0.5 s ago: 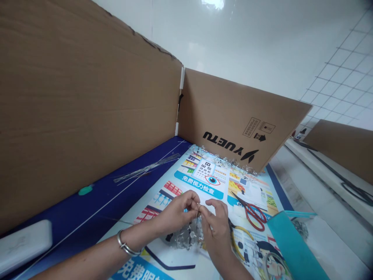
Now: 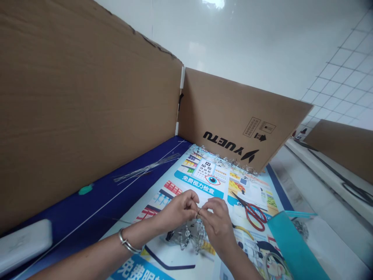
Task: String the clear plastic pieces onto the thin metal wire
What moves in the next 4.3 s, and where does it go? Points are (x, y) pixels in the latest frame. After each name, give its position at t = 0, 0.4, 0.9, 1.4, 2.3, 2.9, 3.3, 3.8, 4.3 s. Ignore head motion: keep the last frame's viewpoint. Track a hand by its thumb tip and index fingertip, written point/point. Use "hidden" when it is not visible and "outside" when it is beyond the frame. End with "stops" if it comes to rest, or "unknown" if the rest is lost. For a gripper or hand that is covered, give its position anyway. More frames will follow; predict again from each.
wire ring strung with clear plastic pieces: (189, 234) (189, 236) (187, 234) (191, 231) (198, 223) (198, 215) (200, 217) (202, 217) (203, 213)
left hand: (196, 215)/(197, 204) (197, 218)/(199, 210) (192, 215)/(198, 211) (193, 215)/(201, 216) (195, 211)/(199, 214) (193, 209)/(193, 211) (195, 214)/(200, 216) (191, 221)/(195, 225) (194, 220)/(199, 227)
right hand: (205, 214)/(197, 214) (206, 219)/(198, 219) (214, 215)/(208, 212) (216, 211)/(211, 210) (212, 219)/(207, 221) (206, 218)/(202, 218) (208, 220)/(204, 221) (201, 229)/(200, 232) (200, 235)/(196, 239)

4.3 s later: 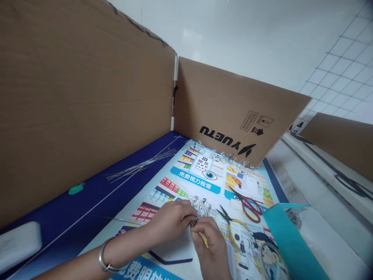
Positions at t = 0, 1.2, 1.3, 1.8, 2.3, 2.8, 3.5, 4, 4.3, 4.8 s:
wire ring strung with clear plastic pieces: (200, 209) (195, 217) (194, 219) (193, 226) (199, 230) (200, 233) (203, 231) (203, 223) (201, 215) (200, 202)
left hand: (191, 216)/(196, 223) (186, 216)/(184, 209) (186, 216)/(190, 201) (185, 240)/(191, 217) (186, 244)/(194, 231) (187, 230)/(197, 232) (186, 228)/(196, 230) (186, 227)/(196, 221) (190, 221)/(197, 210) (191, 204)/(194, 192)
right hand: (196, 232)/(192, 236) (189, 252)/(182, 250) (188, 254)/(183, 251) (185, 258)/(184, 259) (208, 246)/(209, 252) (206, 232)/(203, 230) (211, 223)/(212, 227) (216, 213)/(215, 217) (218, 207)/(216, 208) (211, 211)/(215, 193)

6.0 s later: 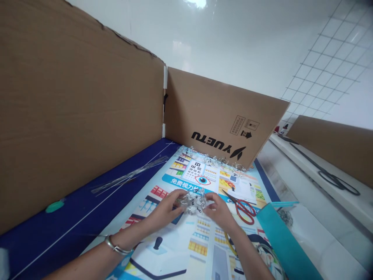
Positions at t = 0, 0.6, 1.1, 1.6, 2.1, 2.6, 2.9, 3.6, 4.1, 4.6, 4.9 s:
wire ring strung with clear plastic pieces: (194, 203) (186, 199) (192, 201) (194, 203) (197, 202) (193, 201) (195, 202) (196, 198) (200, 194) (210, 185) (219, 170)
left hand: (184, 207)/(189, 194) (175, 187)/(176, 185) (185, 192)/(184, 191) (189, 192)/(188, 190) (193, 189)/(192, 185) (190, 188)/(188, 185) (187, 189)/(187, 185) (186, 190)/(186, 185) (188, 188)/(189, 182) (197, 182)/(200, 177) (205, 165)/(208, 159)
right hand: (205, 210)/(204, 197) (197, 217)/(202, 195) (202, 216)/(201, 200) (202, 218)/(204, 203) (202, 219)/(208, 212) (203, 218)/(200, 201) (204, 216)/(204, 214) (205, 210)/(207, 204) (212, 202)/(213, 197) (222, 194)/(225, 188) (233, 178)/(236, 166)

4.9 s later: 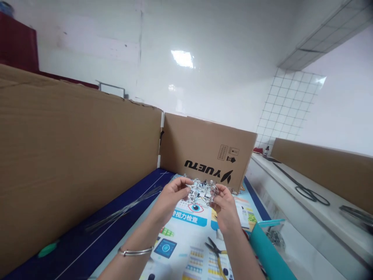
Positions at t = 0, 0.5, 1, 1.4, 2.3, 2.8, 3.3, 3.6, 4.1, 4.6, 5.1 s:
left hand: (191, 189)/(193, 184) (191, 186)/(193, 183) (192, 186)/(195, 185) (195, 189)/(199, 190) (199, 198)/(192, 186) (197, 195)/(193, 189) (193, 196)/(197, 186) (195, 195)/(195, 179) (195, 193)/(197, 182) (192, 186)/(198, 182) (196, 197)/(197, 188)
right hand: (214, 198)/(216, 188) (213, 195)/(215, 183) (211, 195)/(213, 185) (206, 198)/(209, 187) (211, 197)/(213, 186) (207, 199)/(209, 187) (214, 197)/(216, 185) (214, 197)/(216, 185) (211, 200)/(212, 187) (211, 198)/(212, 188) (215, 196)/(217, 187)

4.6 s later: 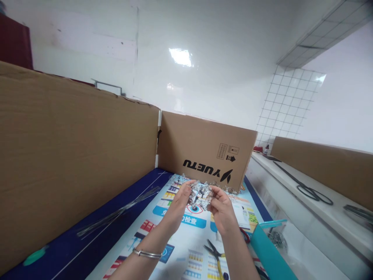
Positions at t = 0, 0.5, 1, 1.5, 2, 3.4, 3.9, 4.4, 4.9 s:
left hand: (191, 186)/(197, 182) (194, 198)/(196, 188) (196, 196)/(199, 191) (191, 198)/(194, 193) (194, 197)/(194, 194) (199, 203)/(197, 199) (192, 197)/(189, 194) (190, 201)/(188, 195) (197, 195)/(187, 196)

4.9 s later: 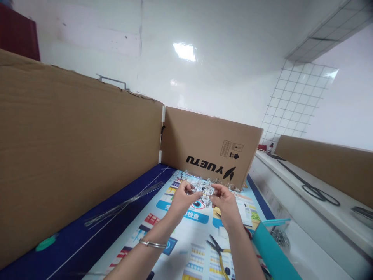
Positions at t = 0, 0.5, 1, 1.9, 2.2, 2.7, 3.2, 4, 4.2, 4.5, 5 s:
left hand: (200, 192)/(191, 192) (200, 191)/(195, 188) (196, 194)/(195, 190) (196, 193)/(194, 189) (197, 194)/(195, 189) (203, 198)/(201, 195) (194, 192)/(192, 189) (196, 194)/(194, 190) (203, 198)/(200, 195) (199, 195)/(197, 193) (195, 197)/(193, 187)
right hand: (212, 196)/(214, 186) (218, 196)/(218, 185) (221, 193)/(221, 184) (223, 192)/(222, 184) (222, 192)/(221, 184) (215, 193)/(215, 186) (222, 191)/(221, 184) (218, 196)/(220, 188) (216, 197)/(217, 188) (220, 197)/(221, 188) (223, 197)/(224, 188)

